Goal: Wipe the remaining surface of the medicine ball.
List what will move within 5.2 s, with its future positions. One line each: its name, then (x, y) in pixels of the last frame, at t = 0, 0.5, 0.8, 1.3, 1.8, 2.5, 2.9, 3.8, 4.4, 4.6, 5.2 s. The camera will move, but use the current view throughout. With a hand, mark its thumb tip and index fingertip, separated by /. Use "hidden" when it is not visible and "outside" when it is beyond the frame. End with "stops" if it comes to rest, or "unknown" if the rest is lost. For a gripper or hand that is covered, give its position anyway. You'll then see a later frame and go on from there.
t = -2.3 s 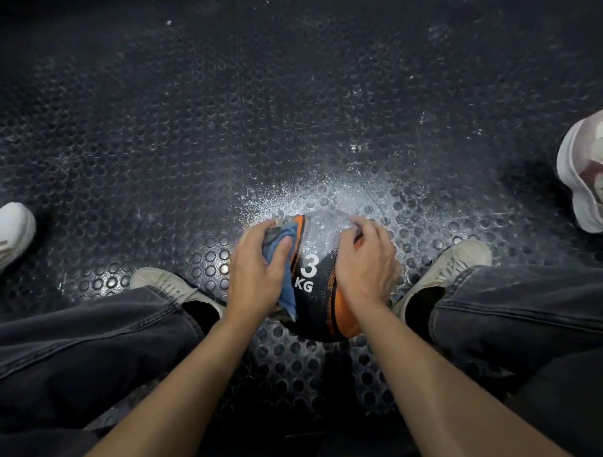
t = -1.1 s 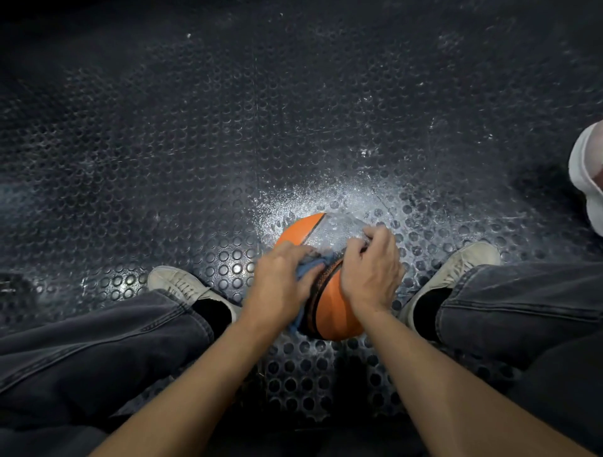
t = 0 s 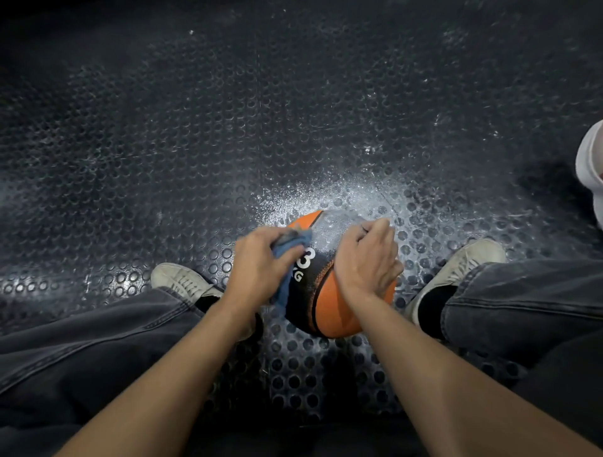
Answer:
blue cleaning cloth: (287, 254) (294, 257) (297, 252) (314, 280) (294, 257) (298, 261) (313, 284) (329, 260) (310, 279) (328, 280) (311, 294)
left hand: (304, 246)/(301, 232) (310, 252)/(311, 246) (311, 234)/(311, 231) (330, 273)/(330, 265) (303, 234)/(301, 235) (309, 246)/(308, 245) (325, 279)/(325, 272) (342, 260)/(343, 252) (323, 274)/(327, 272) (331, 280)/(338, 269) (314, 289)/(322, 279)
right hand: (362, 229)/(361, 231) (362, 229)/(362, 231) (359, 226)/(359, 230) (363, 225)/(361, 236) (351, 228)/(352, 231) (353, 228)/(356, 229) (356, 227)/(355, 231) (367, 220)/(351, 216) (353, 219)/(348, 210) (357, 209)/(347, 204) (357, 212)/(348, 205)

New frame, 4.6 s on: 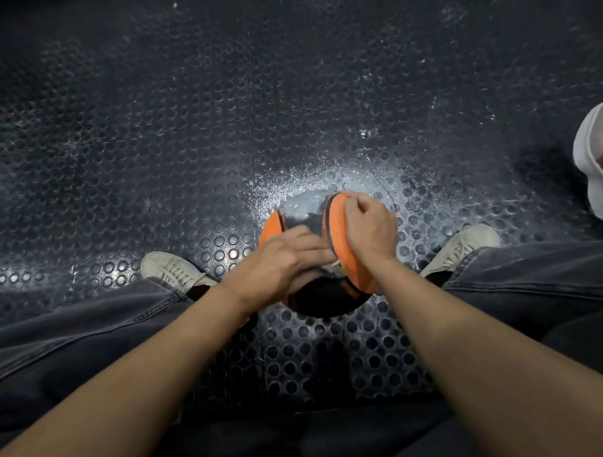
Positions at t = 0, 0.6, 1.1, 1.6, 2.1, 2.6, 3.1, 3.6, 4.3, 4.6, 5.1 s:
orange and black 3 kg medicine ball: (322, 254) (325, 254) (321, 266) (327, 266) (330, 267) (330, 267) (322, 267) (321, 273) stops
blue cleaning cloth: (325, 268) (308, 282) (306, 269) (312, 240) (315, 244) (290, 263) (278, 264) (278, 264) (281, 266) (295, 281) (264, 264)
left hand: (327, 268)/(335, 256) (311, 276)/(318, 266) (316, 269)/(317, 254) (335, 237)/(332, 230) (331, 242)/(326, 237) (305, 263)/(305, 249) (289, 244)/(286, 250) (288, 239)/(288, 240) (290, 237)/(291, 239) (305, 252)/(308, 242) (275, 250)/(271, 243)
right hand: (353, 194)/(343, 189) (354, 197)/(345, 190) (345, 207)/(333, 211) (348, 201)/(338, 211) (352, 198)/(349, 222) (348, 199)/(342, 213) (355, 204)/(345, 216) (361, 224)/(353, 229) (364, 229)/(357, 228) (361, 227)/(355, 225) (362, 227)/(355, 223)

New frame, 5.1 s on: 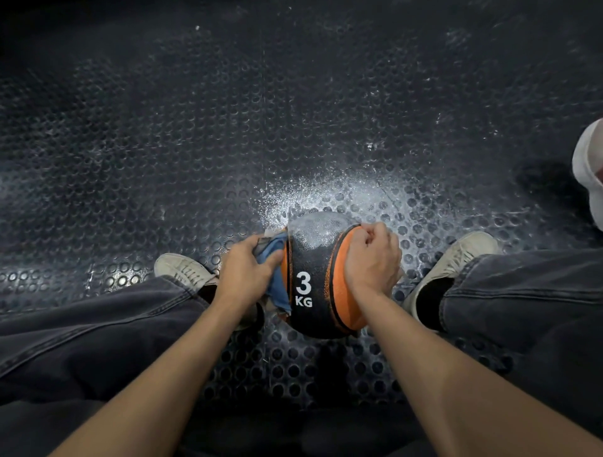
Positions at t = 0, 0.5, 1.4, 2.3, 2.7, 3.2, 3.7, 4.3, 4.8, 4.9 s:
blue cleaning cloth: (273, 264) (306, 253) (299, 257) (339, 250) (326, 244) (313, 276) (303, 277) (288, 277) (296, 286) (286, 270)
left hand: (283, 251)/(280, 244) (323, 251)/(323, 242) (308, 256)/(308, 248) (343, 251)/(349, 248) (339, 242)/(341, 235) (324, 275)/(326, 274) (312, 276)/(316, 272) (300, 261)/(304, 254) (306, 267)/(315, 259) (292, 244)/(296, 239)
right hand: (367, 232)/(360, 228) (363, 227)/(359, 229) (359, 226)/(342, 224) (358, 225)/(341, 227) (355, 227)/(340, 230) (364, 225)/(343, 224) (357, 221)/(340, 221) (373, 227)/(364, 229) (351, 229)/(345, 234) (352, 229)/(345, 236)

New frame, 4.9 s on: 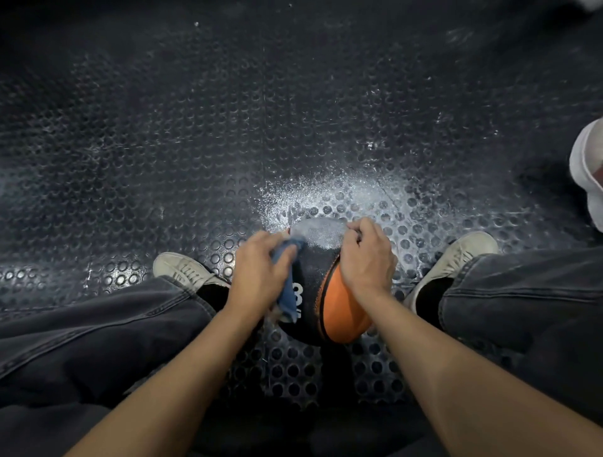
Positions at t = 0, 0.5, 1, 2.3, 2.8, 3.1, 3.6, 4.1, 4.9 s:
orange and black 3 kg medicine ball: (328, 281) (325, 283) (318, 283) (311, 288) stops
blue cleaning cloth: (286, 269) (294, 289) (239, 235) (268, 258) (267, 244) (274, 241) (306, 269) (277, 240) (296, 265)
left hand: (293, 244)/(297, 239) (304, 268)/(311, 262) (238, 247)/(230, 203) (274, 253)/(280, 250) (268, 239)/(273, 248) (277, 240)/(285, 237) (302, 273)/(314, 274) (272, 244)/(285, 242) (290, 269)/(306, 267)
right hand: (352, 228)/(345, 236) (348, 231)/(344, 237) (341, 232)/(340, 236) (330, 238)/(320, 228) (329, 236)/(322, 234) (333, 237)/(325, 233) (335, 238)/(327, 232) (334, 238)/(324, 235) (339, 235)/(329, 234)

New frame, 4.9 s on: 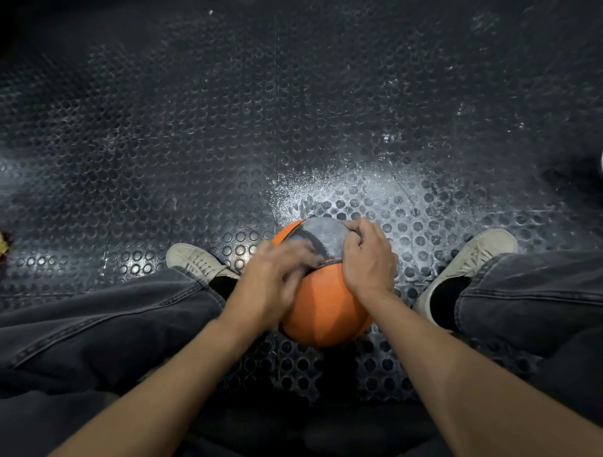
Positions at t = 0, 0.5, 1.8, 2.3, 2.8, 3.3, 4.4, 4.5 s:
orange and black 3 kg medicine ball: (325, 281) (323, 281) (326, 279) (324, 278) (326, 288) (346, 284) (359, 276) (357, 273)
blue cleaning cloth: (309, 260) (311, 252) (297, 254) (257, 247) (263, 263) (283, 257) (309, 266) (300, 248)
left hand: (304, 264)/(319, 262) (305, 245)/(318, 245) (295, 260)/(309, 253) (266, 216)/(276, 206) (269, 240)/(279, 241) (277, 240)/(291, 266) (314, 263)/(320, 254) (305, 245)/(308, 235)
right hand: (353, 230)/(343, 230) (349, 228)/(337, 232) (353, 224)/(343, 226) (376, 220)/(363, 231) (361, 228)/(351, 250) (362, 231)/(370, 220) (380, 216)/(378, 209) (372, 215)/(379, 208)

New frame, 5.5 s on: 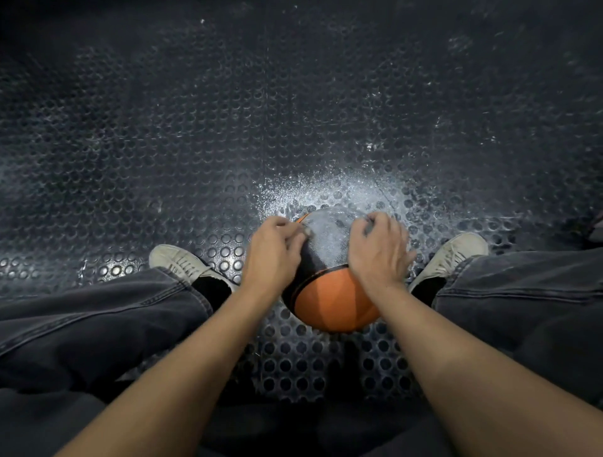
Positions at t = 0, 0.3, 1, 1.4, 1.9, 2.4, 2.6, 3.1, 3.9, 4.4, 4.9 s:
orange and black 3 kg medicine ball: (336, 269) (332, 269) (335, 266) (333, 266) (335, 266) (336, 267) (339, 270) (338, 276) (338, 282) stops
blue cleaning cloth: (296, 236) (305, 252) (316, 254) (309, 237) (326, 265) (310, 231) (253, 262) (309, 232) (305, 260) (280, 257) (300, 251)
left hand: (302, 228)/(305, 226) (302, 249)/(307, 244) (313, 248)/(319, 249) (304, 233)/(310, 231) (324, 269)/(329, 264) (310, 238)/(315, 235) (322, 250)/(328, 249) (307, 234)/(313, 235) (306, 260)/(313, 254) (278, 264)/(287, 244) (299, 252)/(300, 245)
right hand: (363, 219)/(362, 221) (347, 219)/(341, 211) (355, 217)/(352, 209) (354, 217)/(351, 210) (360, 221)/(356, 217) (359, 210)/(358, 211) (362, 211)/(352, 212) (359, 214)/(351, 222) (351, 214)/(345, 230) (349, 213)/(344, 228) (356, 215)/(351, 236)

